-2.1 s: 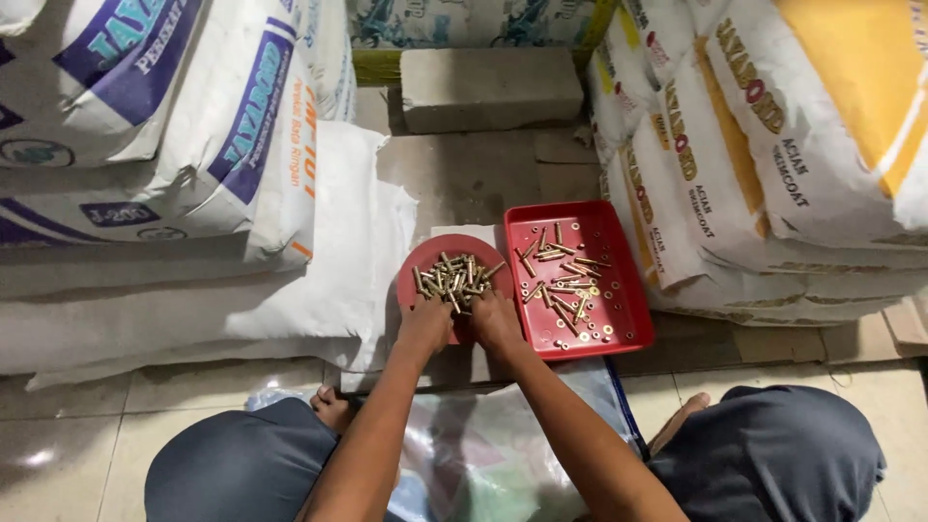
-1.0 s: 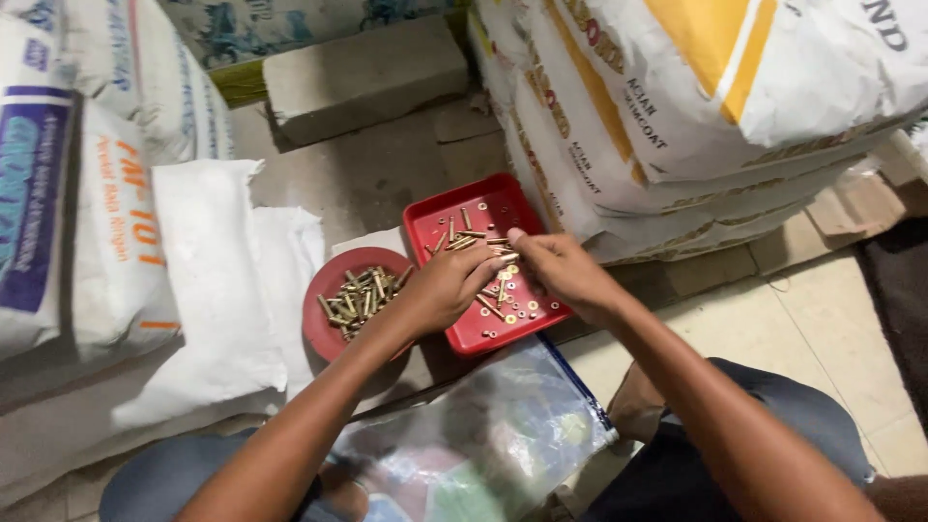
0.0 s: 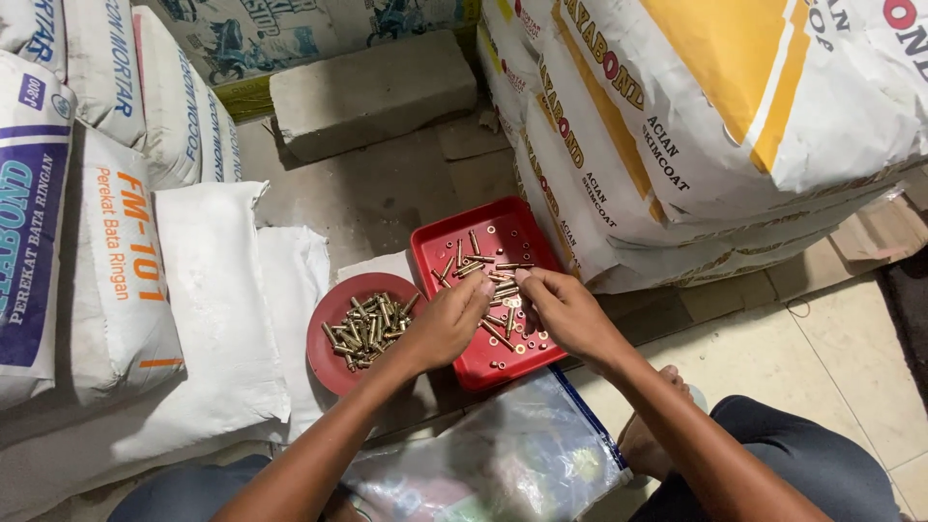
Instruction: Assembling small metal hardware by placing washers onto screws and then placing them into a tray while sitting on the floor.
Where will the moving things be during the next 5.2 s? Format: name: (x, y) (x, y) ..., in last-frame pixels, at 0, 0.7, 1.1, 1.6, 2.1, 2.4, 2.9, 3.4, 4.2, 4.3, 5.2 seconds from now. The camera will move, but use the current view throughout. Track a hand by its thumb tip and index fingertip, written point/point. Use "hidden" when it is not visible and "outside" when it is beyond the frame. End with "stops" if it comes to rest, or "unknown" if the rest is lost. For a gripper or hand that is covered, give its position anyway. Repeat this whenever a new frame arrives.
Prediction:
brass-colored bolt with washer: (506, 284) (497, 277) (499, 278) (495, 274) (501, 275) (497, 274) (495, 274) (491, 274) (491, 273) (490, 271) hidden
left hand: (486, 292)/(485, 310) (475, 276)/(473, 311) (482, 283)/(473, 308) (483, 285)/(483, 287) (484, 281)/(473, 307) (477, 274)/(470, 310) (475, 274)/(475, 302) (471, 265)/(477, 297) (476, 260)/(473, 293) (476, 257)/(473, 291) (447, 277)/(452, 244)
right hand: (525, 286)/(520, 312) (520, 275)/(509, 294) (517, 269)/(505, 275) (519, 269)/(513, 292) (521, 269)/(516, 295) (519, 274)/(509, 267) (512, 277)/(512, 267) (510, 274)/(511, 274) (508, 282)/(508, 260) (508, 281)/(508, 261) (514, 267)/(510, 242)

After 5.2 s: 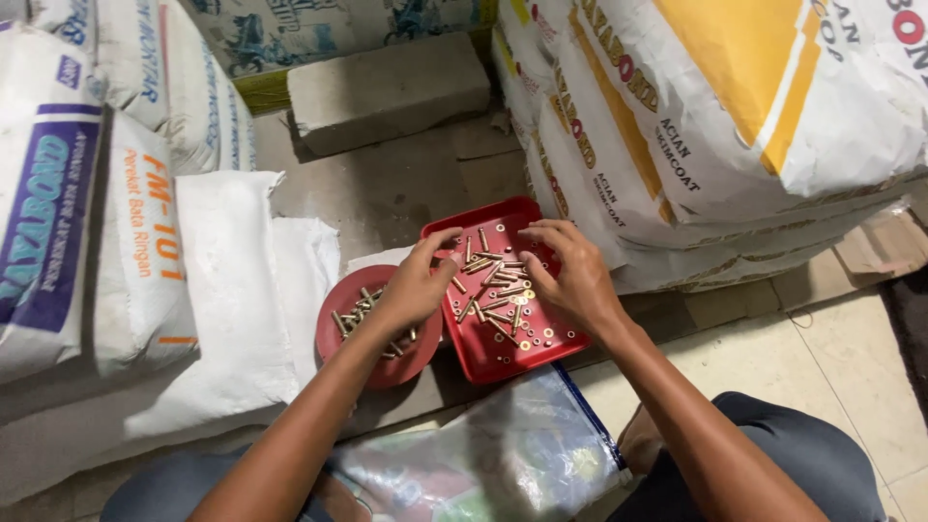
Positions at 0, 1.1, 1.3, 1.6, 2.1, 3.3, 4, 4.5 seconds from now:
brass-colored bolt with washer: hidden (402, 331) (436, 303) (511, 290) (531, 288) (515, 287) (510, 284) (507, 284)
left hand: (458, 265)/(463, 234) (394, 343)/(399, 323) (428, 312)/(431, 303) (502, 297)/(509, 285) (519, 298)/(525, 287) (493, 296)/(485, 313) (488, 286)/(487, 311) (483, 282)/(487, 307)
right hand: (525, 257)/(522, 233) (416, 342)/(417, 339) (442, 317)/(448, 312) (508, 310)/(508, 300) (544, 274)/(545, 312) (530, 273)/(533, 316) (526, 275)/(516, 293) (522, 274)/(518, 289)

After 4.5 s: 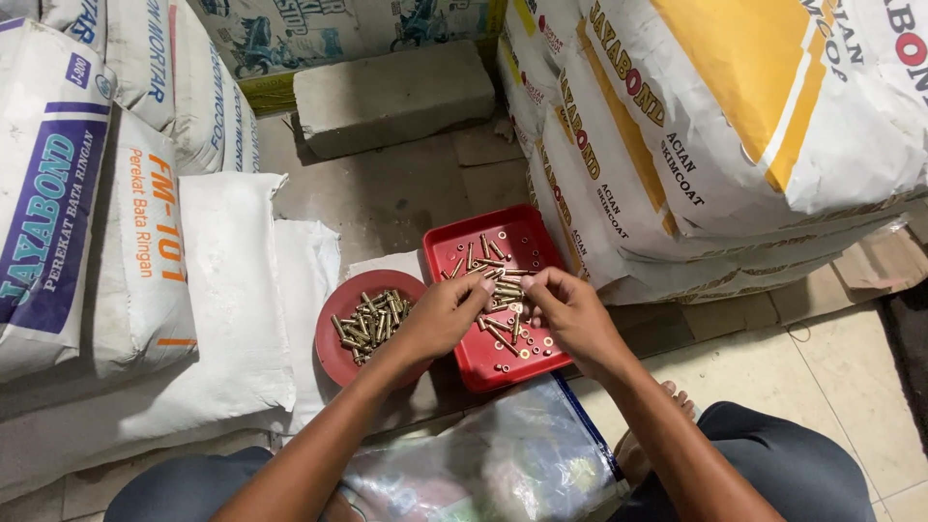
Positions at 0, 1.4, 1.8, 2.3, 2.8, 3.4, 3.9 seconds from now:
left hand: (484, 288)/(487, 313) (491, 282)/(492, 309) (486, 274)/(489, 303) (487, 278)/(493, 303) (485, 288)/(490, 311) (432, 305)/(430, 284) (381, 362)/(378, 352)
right hand: (523, 281)/(519, 296) (530, 284)/(523, 276) (524, 282)/(524, 265) (529, 277)/(521, 266) (520, 292)/(516, 266) (504, 292)/(507, 267) (408, 359)/(407, 355)

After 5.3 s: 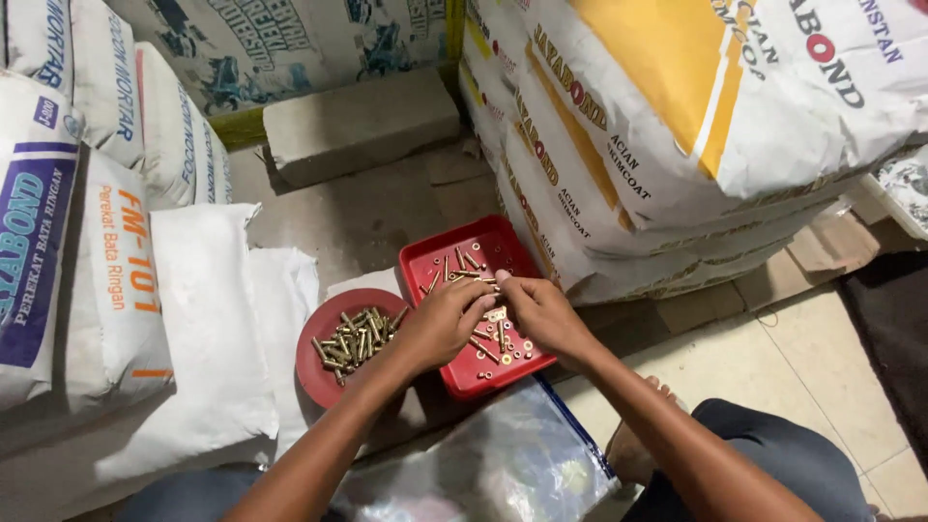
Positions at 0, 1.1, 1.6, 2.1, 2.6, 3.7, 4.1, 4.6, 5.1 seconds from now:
brass-colored bolt with washer: (493, 290) (486, 285) (491, 289) (489, 284) (487, 279) (485, 283) (483, 281) (476, 281) (476, 279)
left hand: (486, 300)/(497, 297) (467, 286)/(465, 322) (474, 297)/(474, 307) (469, 288)/(467, 308) (466, 283)/(465, 311) (464, 280)/(459, 312) (458, 275)/(461, 302) stops
right hand: (506, 280)/(506, 315) (504, 284)/(499, 300) (510, 285)/(498, 299) (505, 280)/(502, 291) (503, 283)/(496, 286) (502, 286)/(498, 296) (502, 281)/(494, 283) (493, 285)/(492, 271) (488, 279)/(488, 262)

